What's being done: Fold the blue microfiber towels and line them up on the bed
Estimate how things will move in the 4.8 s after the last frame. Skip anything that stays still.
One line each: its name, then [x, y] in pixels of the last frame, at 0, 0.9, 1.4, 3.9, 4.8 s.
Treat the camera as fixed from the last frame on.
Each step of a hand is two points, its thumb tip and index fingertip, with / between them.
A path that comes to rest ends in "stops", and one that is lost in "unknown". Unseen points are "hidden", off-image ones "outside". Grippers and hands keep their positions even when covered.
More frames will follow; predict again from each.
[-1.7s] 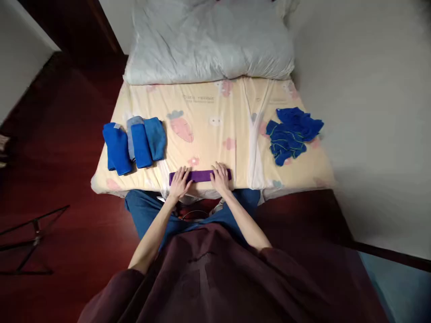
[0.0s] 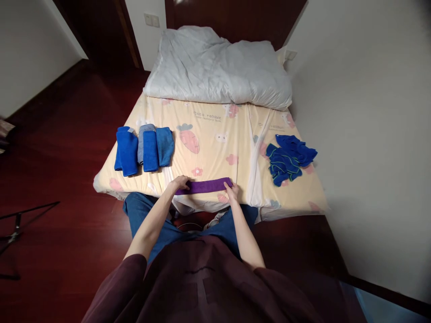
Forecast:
purple folded towel: hidden [153, 152] [149, 151] [145, 157] [145, 157]
blue microfiber towel with green trim: [284, 169] [284, 169] [284, 169] [233, 186] [221, 191]

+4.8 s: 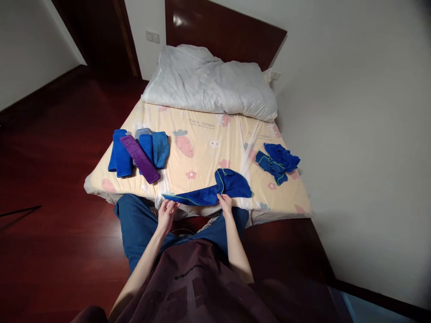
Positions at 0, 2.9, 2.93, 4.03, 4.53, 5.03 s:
blue microfiber towel with green trim: [214, 192] [139, 213] [144, 209] [226, 166] [224, 152] [220, 154]
left hand: [172, 201]/[172, 200] [31, 171]/[43, 158] [31, 171]/[43, 158] [155, 119]/[152, 125] [176, 109]/[172, 113] [165, 155]/[165, 154]
right hand: [217, 192]/[219, 195] [227, 195]/[226, 195] [233, 190]/[233, 190] [309, 162]/[309, 166] [293, 140]/[291, 145] [271, 175]/[276, 176]

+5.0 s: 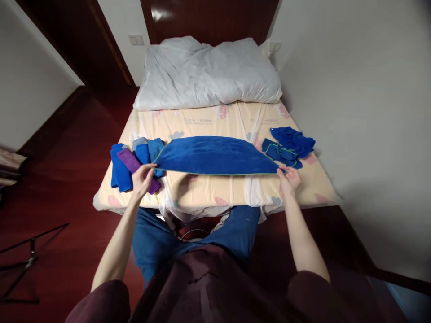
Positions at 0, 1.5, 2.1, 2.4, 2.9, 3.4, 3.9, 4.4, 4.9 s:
blue microfiber towel with green trim: [214, 156] [214, 179] [214, 177] [214, 176] stops
left hand: [154, 169]/[156, 167] [176, 153]/[177, 151] [180, 146]/[176, 147] [183, 145]/[180, 143] [202, 157]/[199, 151] [190, 152]/[186, 151] [210, 163]/[206, 154] [212, 173]/[210, 164] [188, 172]/[181, 165]
right hand: [277, 169]/[284, 169] [253, 151]/[254, 149] [255, 148]/[256, 151] [253, 146]/[254, 146] [217, 158]/[217, 151] [248, 153]/[253, 149] [215, 162]/[218, 153] [209, 172]/[210, 163] [256, 170]/[260, 164]

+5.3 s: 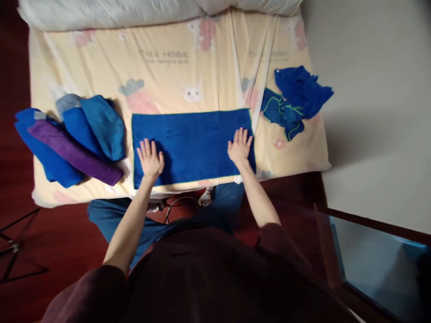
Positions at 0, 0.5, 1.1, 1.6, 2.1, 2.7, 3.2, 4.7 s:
left hand: [163, 152]/[154, 141] [179, 172]/[176, 158] [148, 181]/[142, 169] [127, 222]/[131, 216] [116, 225]/[112, 218] [119, 224]/[115, 217] [119, 223]/[114, 217] [194, 117]/[191, 114]
right hand: [228, 142]/[237, 130] [201, 165]/[202, 153] [242, 163]/[248, 154] [215, 201]/[211, 201] [200, 198]/[197, 192] [199, 188]/[198, 183] [197, 180]/[195, 180] [191, 186]/[193, 177]

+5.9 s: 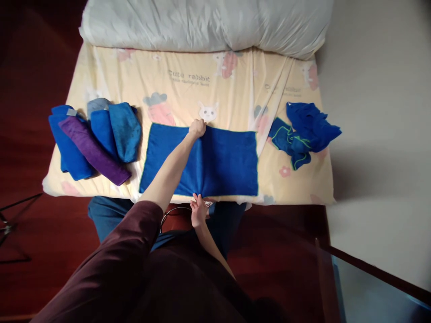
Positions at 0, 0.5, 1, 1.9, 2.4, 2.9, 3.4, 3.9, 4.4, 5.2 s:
blue microfiber towel with green trim: [201, 162] [195, 172] [141, 173] [124, 240] [161, 265] [186, 164] [185, 167] [187, 171] stops
left hand: [207, 123]/[203, 123] [184, 92]/[183, 105] unknown
right hand: [200, 195]/[195, 196] [228, 204]/[222, 212] [414, 107]/[330, 136] outside [317, 218]/[320, 192] [280, 132]/[289, 127] [222, 188]/[229, 188] [221, 193]/[225, 193] [220, 195]/[224, 191] unknown

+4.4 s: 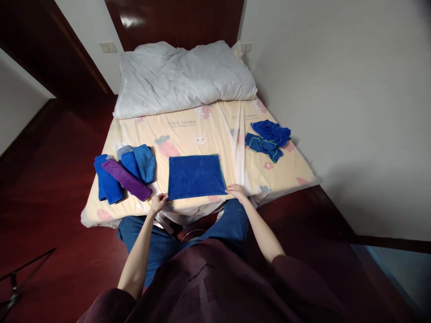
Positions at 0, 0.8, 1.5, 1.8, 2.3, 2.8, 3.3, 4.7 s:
left hand: [169, 196]/[167, 197] [169, 167]/[168, 168] [171, 163]/[171, 162] [173, 166]/[173, 164] [169, 157]/[168, 157] [176, 155]/[175, 149] [178, 160]/[174, 154] [190, 181]/[187, 172]

